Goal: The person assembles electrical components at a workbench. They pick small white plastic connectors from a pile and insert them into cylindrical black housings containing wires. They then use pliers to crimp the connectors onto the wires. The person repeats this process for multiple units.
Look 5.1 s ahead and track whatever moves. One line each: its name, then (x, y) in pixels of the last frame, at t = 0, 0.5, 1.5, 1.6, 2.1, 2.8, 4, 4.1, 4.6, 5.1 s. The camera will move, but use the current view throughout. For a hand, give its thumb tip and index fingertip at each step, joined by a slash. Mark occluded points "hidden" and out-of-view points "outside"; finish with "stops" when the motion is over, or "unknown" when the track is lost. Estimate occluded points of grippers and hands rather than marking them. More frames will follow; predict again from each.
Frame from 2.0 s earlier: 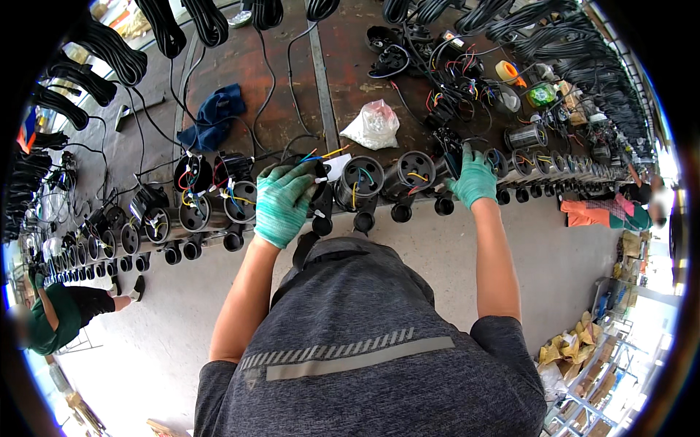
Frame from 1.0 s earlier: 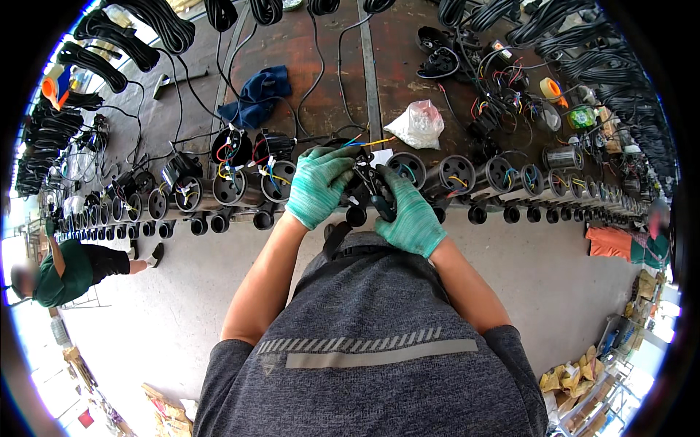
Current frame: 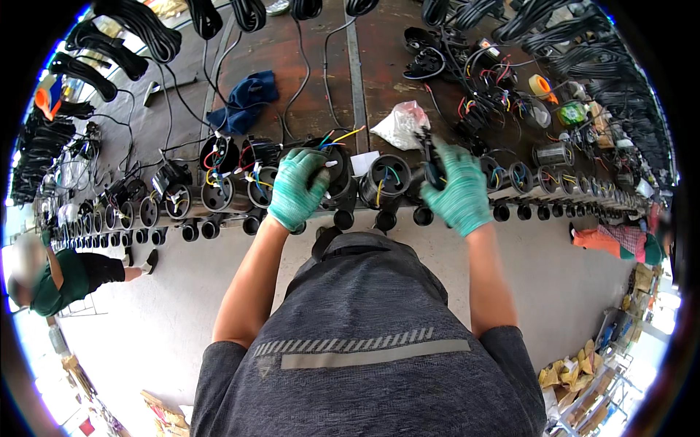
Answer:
green-handled crimping pliers: (431, 160) (449, 168) stops
round black housing cap with wires: (331, 169) (327, 167) (302, 128) (293, 133) stops
left hand: (327, 175)/(327, 163) (331, 183)/(328, 171) (305, 151)/(310, 132) (305, 151)/(311, 131) (301, 150)/(303, 139) (292, 156)/(295, 148) stops
right hand: (427, 187)/(433, 141) (363, 151)/(362, 133) (299, 148)/(308, 140) (297, 147)/(307, 140) (304, 139)/(318, 133) (342, 164)/(341, 156) (339, 161)/(338, 159) (340, 161)/(337, 158) (335, 166)/(335, 153) (336, 162)/(331, 155)

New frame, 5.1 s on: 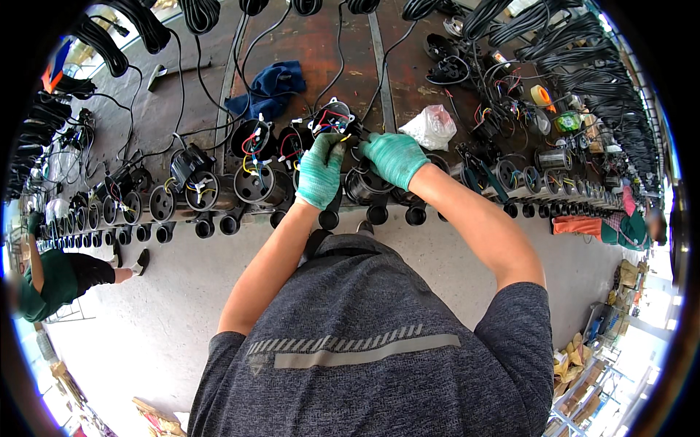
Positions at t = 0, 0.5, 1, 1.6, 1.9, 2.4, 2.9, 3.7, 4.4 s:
round black housing cap with wires: (335, 121) (334, 120) (332, 121) (331, 121) (332, 121) (332, 121) (331, 123) (376, 123) (389, 127)
left hand: (340, 146)/(341, 138) (340, 146)/(342, 138) (339, 146)/(340, 138) (337, 146)/(338, 137) (335, 145)/(336, 137) (338, 145)/(340, 136) (344, 149)/(347, 140) (382, 161)/(384, 154) (388, 167)/(390, 154)
right hand: (375, 158)/(369, 150) (386, 166)/(382, 156) (374, 153)/(369, 150) (391, 150)/(386, 138) (373, 157)/(372, 150) (373, 155)/(367, 145) (413, 164)/(410, 160) (404, 170)/(400, 163) (400, 164)/(401, 156)

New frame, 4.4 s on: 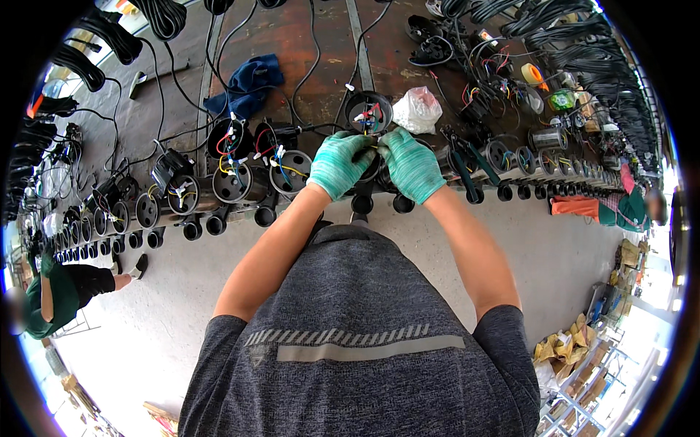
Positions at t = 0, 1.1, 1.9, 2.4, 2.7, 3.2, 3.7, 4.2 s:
round black housing cap with wires: (369, 114) (381, 120) (380, 120) stops
left hand: (371, 155)/(372, 141) (368, 158)/(375, 144) (369, 160)/(375, 148) (362, 165)/(364, 152) (364, 164)/(366, 150) (371, 168)/(371, 156) stops
right hand: (383, 152)/(384, 143) (383, 151)/(382, 153) (388, 151)/(382, 166) (459, 170)/(474, 154) (529, 240)/(554, 204) (501, 219)/(509, 187) (502, 199)/(501, 168) (452, 108)/(442, 105)

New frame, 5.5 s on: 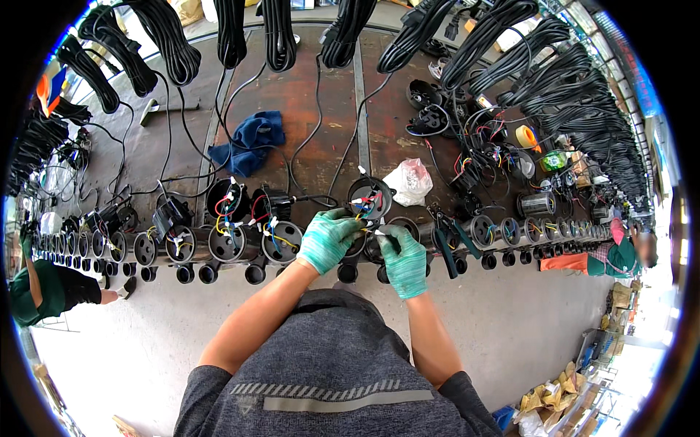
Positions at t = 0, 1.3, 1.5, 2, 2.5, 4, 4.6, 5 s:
green-handled crimping pliers: (446, 232) (382, 265) (374, 258) (370, 247) (369, 247) (446, 230) stops
small white plastic connector: (380, 232) (368, 225) (370, 225) hidden hidden hidden (365, 223) (369, 225)
left hand: (359, 235)/(362, 224) (360, 232)/(363, 223) (359, 231)/(362, 222) (355, 233)/(361, 222) (355, 233)/(361, 222) (348, 230)/(348, 220) (347, 228)/(347, 218) (359, 236)/(361, 223)
right hand: (381, 239)/(382, 228) (380, 293)/(394, 258) (363, 282)/(384, 250) (362, 277)/(383, 239) (356, 273)/(376, 238) (346, 374)/(349, 363) (299, 379)/(296, 367) (370, 248)/(370, 245)

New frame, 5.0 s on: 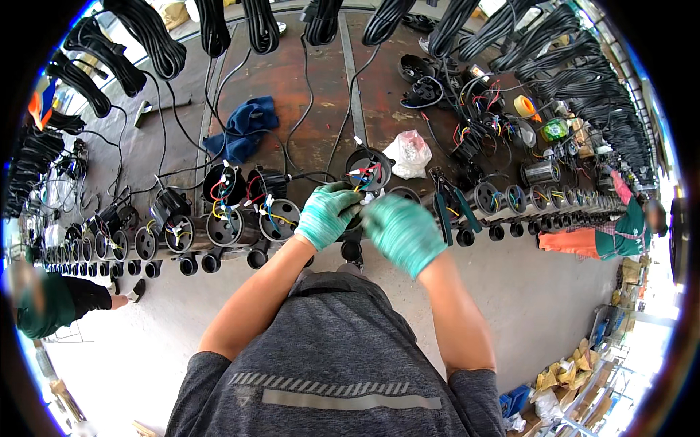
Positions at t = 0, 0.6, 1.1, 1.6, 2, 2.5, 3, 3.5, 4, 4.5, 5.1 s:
round black housing cap with wires: (367, 169) (370, 169) (370, 172) (342, 165) (336, 165) (328, 173) (324, 172) (321, 171) (343, 164) (362, 167) (366, 169)
left hand: (359, 210)/(360, 197) (356, 206)/(358, 194) (356, 207)/(353, 197) (336, 201)/(341, 177) (340, 195)/(340, 177) (329, 190)/(332, 178) (320, 186)/(326, 174) (317, 180)/(319, 170) (340, 187)/(349, 177) (351, 201)/(363, 188) (353, 201)/(363, 190)
right hand: (369, 218)/(369, 216) (386, 184)/(390, 180) (386, 176)/(390, 176) (350, 194)/(348, 191) (339, 188)/(344, 185) (350, 206)/(350, 201) (346, 209)/(347, 196) (354, 205)/(353, 196) (375, 207)/(378, 202) (371, 214)/(369, 206) (375, 204)/(376, 196)

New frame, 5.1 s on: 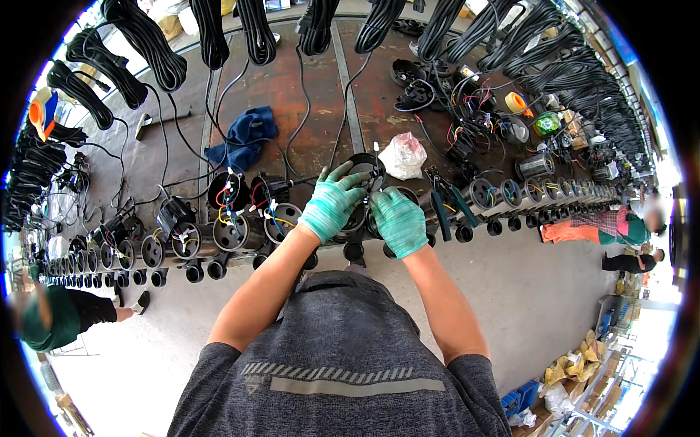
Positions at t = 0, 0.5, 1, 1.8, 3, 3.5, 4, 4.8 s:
small white plastic connector: hidden hidden hidden hidden hidden hidden (387, 197) (369, 191)
right hand: (375, 205)/(376, 198) (369, 203)/(364, 209) (378, 206)/(373, 196) (374, 200)/(368, 208) (404, 164)/(403, 158) (414, 152)/(409, 147) (388, 202)/(387, 193) (372, 199)/(375, 190)

